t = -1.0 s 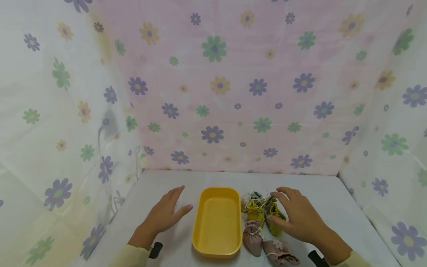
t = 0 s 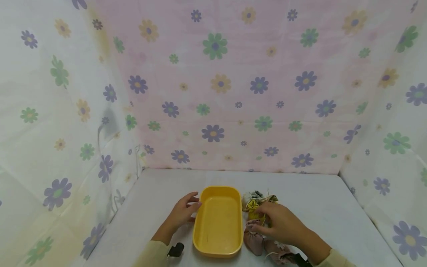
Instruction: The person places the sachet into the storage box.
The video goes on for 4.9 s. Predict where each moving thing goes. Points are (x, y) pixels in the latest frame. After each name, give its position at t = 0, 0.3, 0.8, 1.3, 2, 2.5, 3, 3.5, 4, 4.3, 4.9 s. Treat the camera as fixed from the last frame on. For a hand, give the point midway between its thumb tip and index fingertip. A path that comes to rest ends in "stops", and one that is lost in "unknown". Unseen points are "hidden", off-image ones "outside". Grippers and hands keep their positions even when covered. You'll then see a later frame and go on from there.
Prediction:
pink drawstring sachet: (254, 240) (254, 240) (254, 239) (254, 239) (254, 240) (253, 237) (251, 229) (248, 222) (241, 216) (236, 213) (228, 207)
right hand: (248, 221) (247, 224) (248, 226) (249, 227) (249, 227) (247, 223) (245, 216) (243, 209) (236, 202) (232, 199) (224, 194)

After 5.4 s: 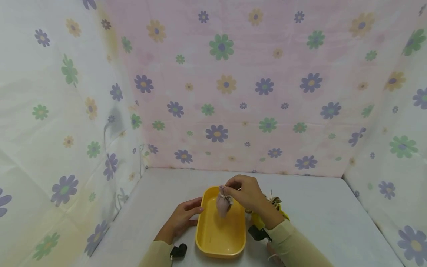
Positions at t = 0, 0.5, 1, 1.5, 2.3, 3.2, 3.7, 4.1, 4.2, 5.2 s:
pink drawstring sachet: (223, 203) (216, 200) (214, 201) stops
right hand: (220, 189) (212, 187) (211, 187) (211, 189) (212, 190) (227, 193) (241, 197) (251, 201) (256, 204) (285, 232)

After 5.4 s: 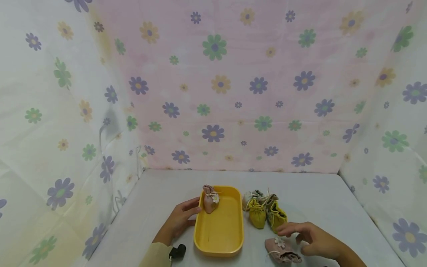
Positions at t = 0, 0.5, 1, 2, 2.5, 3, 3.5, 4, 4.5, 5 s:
pink drawstring sachet: (280, 251) (277, 251) (278, 246) (274, 242) (269, 232) (262, 223) (254, 217) (247, 211) (239, 206) (232, 202)
right hand: (283, 239) (274, 252) (274, 242) (271, 229) (267, 220) (260, 211) (253, 203) (244, 198) (235, 194) (228, 189)

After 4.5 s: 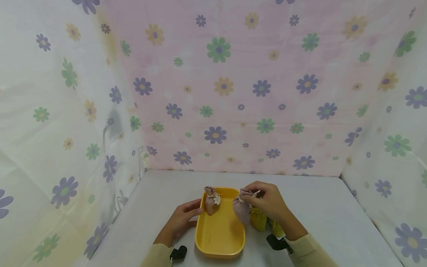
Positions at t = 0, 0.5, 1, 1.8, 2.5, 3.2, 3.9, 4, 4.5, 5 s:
pink drawstring sachet: (242, 208) (235, 203) (232, 202) (230, 203) stops
right hand: (237, 195) (231, 190) (228, 190) (226, 191) (224, 191) (229, 192) (243, 195) (245, 196) (254, 203) (255, 209)

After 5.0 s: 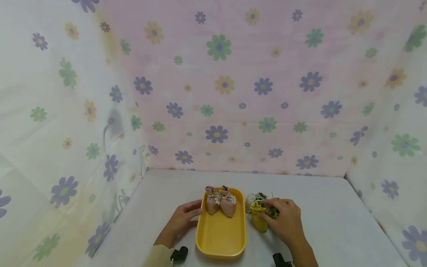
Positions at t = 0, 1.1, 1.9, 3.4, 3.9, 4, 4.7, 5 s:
yellow drawstring sachet: (259, 219) (259, 218) (257, 217) (241, 209) (230, 210) (227, 209) (218, 211) (215, 212)
right hand: (256, 209) (255, 210) (255, 207) (237, 199) (226, 200) (224, 199) (213, 201) (210, 201)

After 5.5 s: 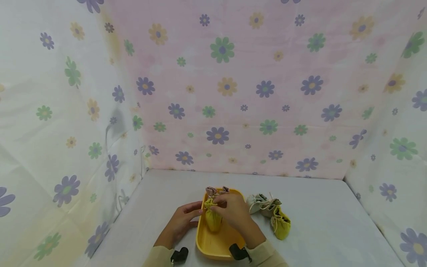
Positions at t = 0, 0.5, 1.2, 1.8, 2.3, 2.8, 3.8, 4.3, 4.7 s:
right hand: (207, 205) (206, 206) (205, 210) (206, 209) (221, 209) (243, 209) (271, 209) (276, 213) (280, 215)

